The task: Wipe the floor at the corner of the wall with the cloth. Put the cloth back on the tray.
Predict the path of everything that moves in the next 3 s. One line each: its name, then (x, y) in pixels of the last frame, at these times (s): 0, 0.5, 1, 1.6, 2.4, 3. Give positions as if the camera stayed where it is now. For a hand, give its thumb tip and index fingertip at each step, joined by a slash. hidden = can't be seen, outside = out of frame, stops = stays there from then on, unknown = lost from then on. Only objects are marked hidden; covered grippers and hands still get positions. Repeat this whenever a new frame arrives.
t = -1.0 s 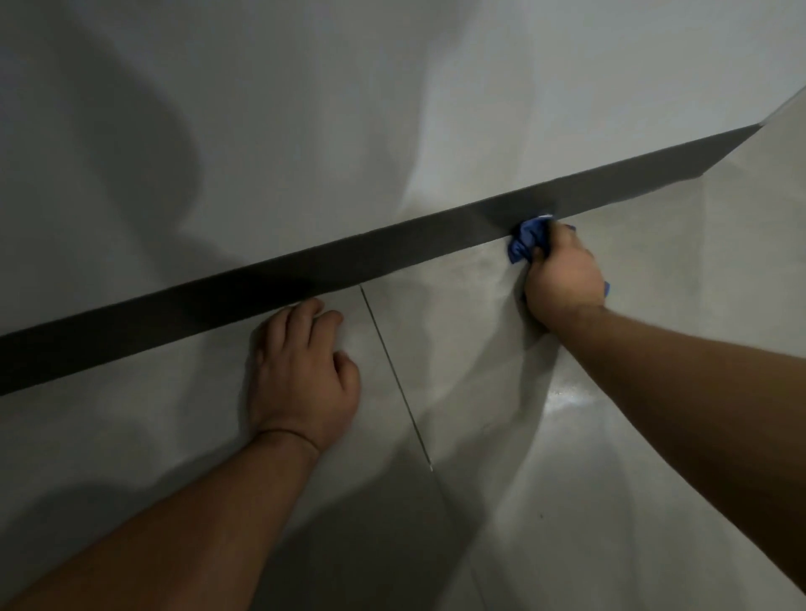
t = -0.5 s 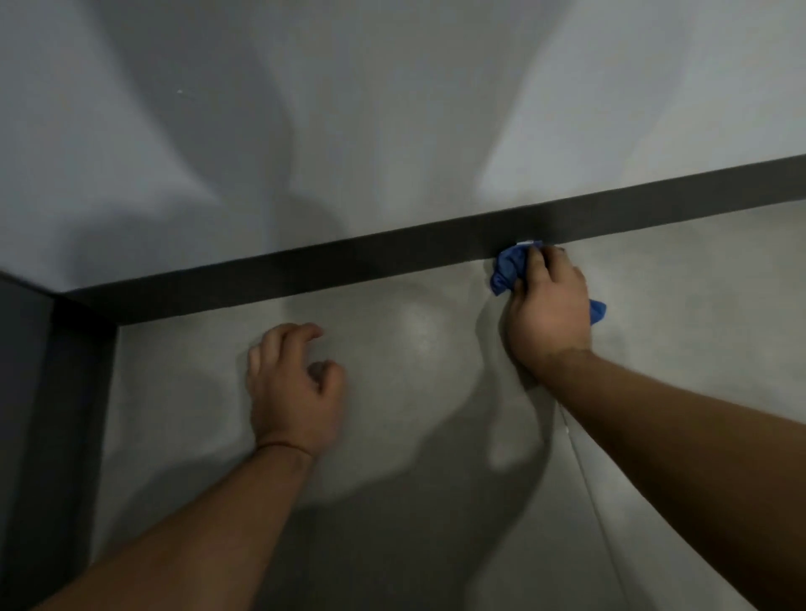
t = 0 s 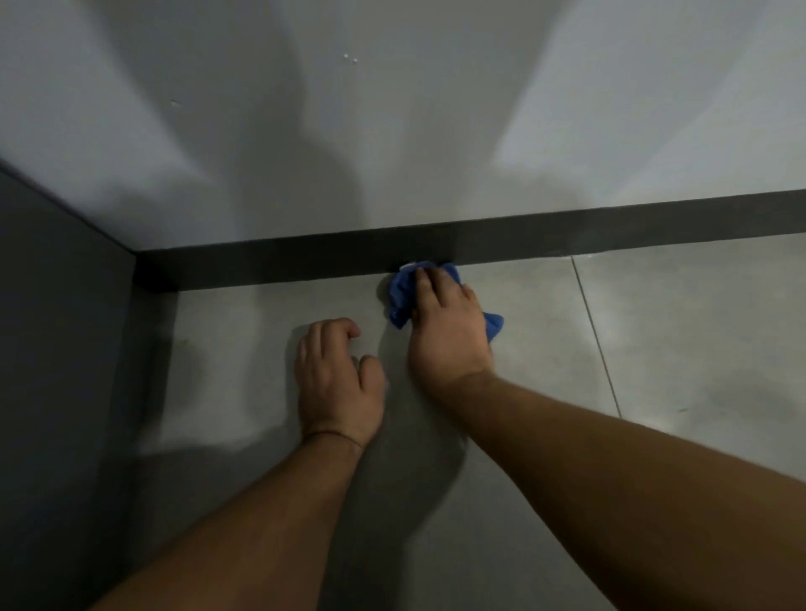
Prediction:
blue cloth: (426, 295) (428, 381) (473, 409) (497, 401) hidden hidden
left hand: (363, 359)/(358, 337) (398, 352)/(387, 325) (424, 400)/(430, 393) (459, 423)/(458, 371) unknown
right hand: (422, 309)/(422, 265) (439, 377)/(424, 329) (527, 371)/(531, 354) (550, 422)/(538, 368) unknown

